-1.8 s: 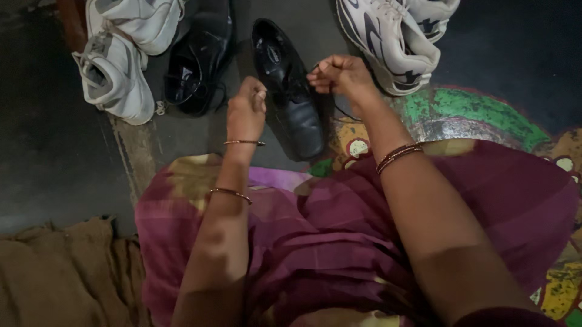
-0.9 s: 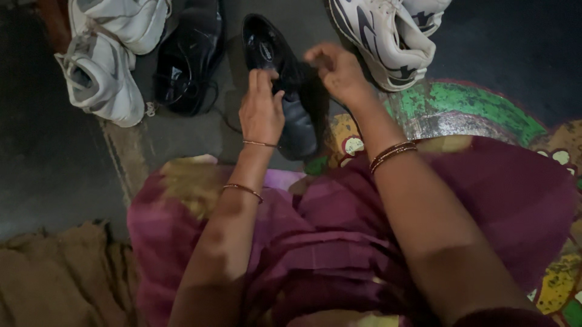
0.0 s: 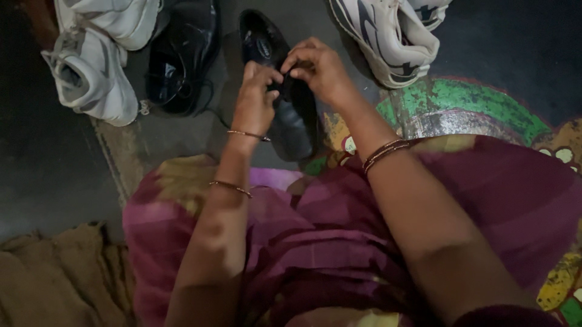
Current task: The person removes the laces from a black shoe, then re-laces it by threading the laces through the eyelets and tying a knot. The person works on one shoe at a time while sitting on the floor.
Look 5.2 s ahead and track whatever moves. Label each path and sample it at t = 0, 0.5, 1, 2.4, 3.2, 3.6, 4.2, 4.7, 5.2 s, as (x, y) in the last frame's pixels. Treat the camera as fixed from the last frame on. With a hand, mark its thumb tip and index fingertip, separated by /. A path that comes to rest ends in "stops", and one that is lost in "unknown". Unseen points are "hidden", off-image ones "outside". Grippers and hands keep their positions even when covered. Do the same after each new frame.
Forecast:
black shoelace: (284, 78) (277, 86) (293, 59) (303, 82) (300, 70) (294, 87) (276, 88) (271, 98) (269, 98)
left hand: (275, 94)/(277, 79) (250, 83)/(251, 90) (245, 80)/(241, 90) (260, 107)/(258, 79) (249, 101)/(244, 79) (251, 94)/(267, 66) (272, 91)/(262, 90) (264, 98)/(265, 96) (264, 98)/(265, 97)
right hand: (293, 73)/(287, 67) (293, 79)/(297, 75) (317, 30)/(309, 29) (312, 94)/(312, 70) outside (331, 24)/(325, 16) (285, 84)/(283, 80) (278, 91)/(278, 85) (274, 97)/(273, 90)

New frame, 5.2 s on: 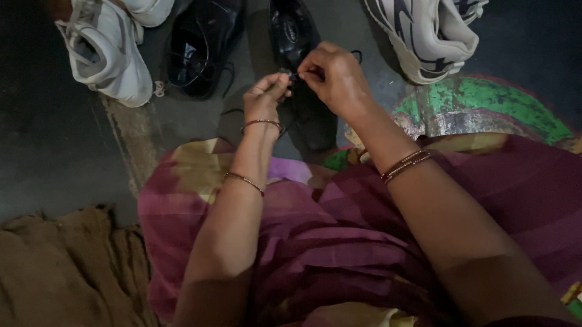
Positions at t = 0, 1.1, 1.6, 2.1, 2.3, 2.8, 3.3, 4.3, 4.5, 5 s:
black shoelace: (294, 77) (294, 72) (293, 74) (291, 90) (293, 89) (292, 73) (289, 83) (285, 93) (286, 87) (273, 102)
left hand: (285, 78)/(286, 76) (287, 73)/(278, 58) (288, 59)/(281, 58) (290, 59)/(282, 69) (290, 58)/(284, 66) (288, 60)/(283, 61) (285, 79)/(281, 80) (269, 85)/(265, 83) (282, 85)/(274, 76) (252, 82)/(252, 83)
right hand: (302, 75)/(303, 67) (305, 68)/(306, 64) (311, 84)/(307, 81) (312, 72)/(311, 70) (309, 66)/(310, 62) (300, 69)/(304, 66) (298, 79)/(300, 72) (299, 74)/(297, 68) stops

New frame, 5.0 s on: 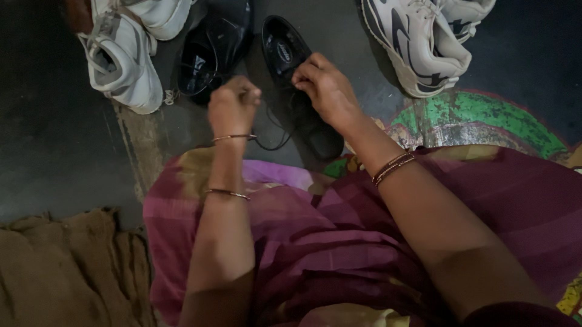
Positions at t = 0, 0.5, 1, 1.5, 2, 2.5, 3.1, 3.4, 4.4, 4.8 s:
black leather dress shoe: (302, 88) (301, 88) (301, 87) (300, 87) (302, 89) (304, 85) (301, 88) (301, 87) (313, 84) (313, 84)
black shoelace: (275, 111) (289, 95) (271, 95) (289, 93) (271, 95) (291, 88) (292, 90) (286, 88) (324, 95) (344, 45)
left hand: (255, 92)/(255, 92) (290, 94)/(282, 76) (247, 99)/(247, 102) (289, 87)/(284, 85) (256, 95)/(255, 88) (281, 92)/(286, 83) (288, 87)/(287, 87) (275, 87)/(276, 81) (314, 94)/(330, 71) (303, 71)/(285, 52)
right hand: (299, 83)/(298, 78) (299, 84)/(297, 77) (298, 83)/(296, 77) (299, 83)/(296, 76) (310, 81)/(295, 62) (324, 79)/(301, 56) (320, 72)/(299, 58) (319, 76)/(294, 58) (326, 117)/(313, 102) (391, 37)/(374, 27)

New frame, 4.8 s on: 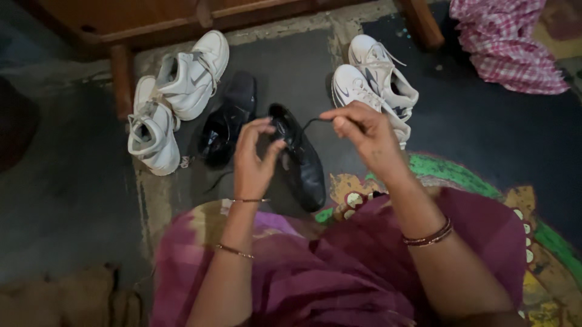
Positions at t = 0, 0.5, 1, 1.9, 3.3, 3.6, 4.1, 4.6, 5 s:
black leather dress shoe: (298, 157) (298, 157) (298, 157) (291, 153) stops
black shoelace: (306, 125) (305, 128) (289, 138) (289, 141) stops
left hand: (283, 141)/(271, 130) (291, 140)/(298, 127) (277, 136)/(279, 136) (280, 138)/(280, 134) (290, 141)/(289, 139) (290, 141)/(288, 140) (288, 143)/(287, 140) (287, 141)/(288, 140) (284, 142)/(286, 136)
right hand: (333, 121)/(324, 116) (313, 123)/(309, 118) (305, 128)/(296, 122) (296, 139)/(295, 140) (298, 143)/(297, 141) (300, 143)/(298, 139) (296, 144)/(299, 139) (296, 144)/(298, 140) (294, 143)/(294, 143)

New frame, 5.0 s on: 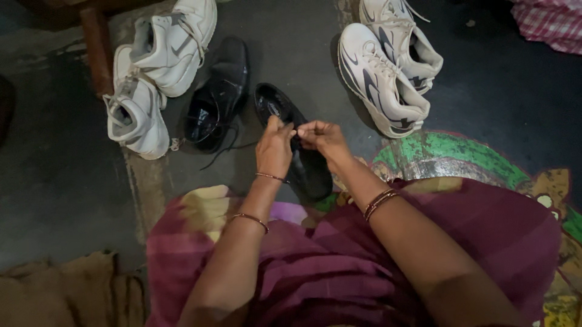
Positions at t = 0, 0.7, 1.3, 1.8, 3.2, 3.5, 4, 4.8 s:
left hand: (291, 131)/(292, 124) (272, 137)/(278, 124) (267, 146)/(268, 130) (275, 145)/(270, 145) (280, 136)/(276, 126) (324, 173)/(323, 159) (320, 180)/(330, 165) (322, 177)/(327, 164)
right hand: (301, 132)/(301, 131) (312, 129)/(313, 121) (339, 116)/(344, 105) (332, 118)/(334, 117) (304, 128)/(299, 124) (302, 131)/(306, 122) (307, 120)/(310, 116) (279, 143)/(278, 136)

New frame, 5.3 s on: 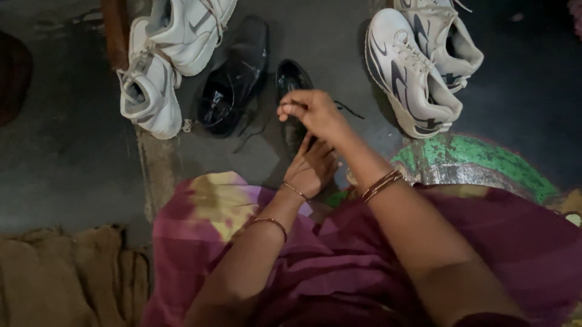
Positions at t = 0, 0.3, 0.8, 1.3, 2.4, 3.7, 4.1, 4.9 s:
black leather dress shoe: (304, 123) (306, 126) (305, 141) (307, 157) (303, 145) stops
black shoelace: (287, 116) (296, 108) (303, 133) (318, 125) (283, 122) (291, 124) (298, 112) (304, 102)
left hand: (335, 166)/(334, 156) (337, 168)/(338, 156) (290, 140)/(294, 126) (304, 150)/(296, 149) (275, 125)/(285, 119) (282, 126)/(283, 119) (293, 133)/(288, 124) (295, 135)/(296, 129)
right hand: (284, 109)/(283, 108) (299, 97)/(291, 92) (311, 133)/(318, 126) (341, 107)/(341, 115) (309, 130)/(307, 121) (299, 124)/(293, 120) (298, 107)/(294, 103) (318, 87)/(312, 67)

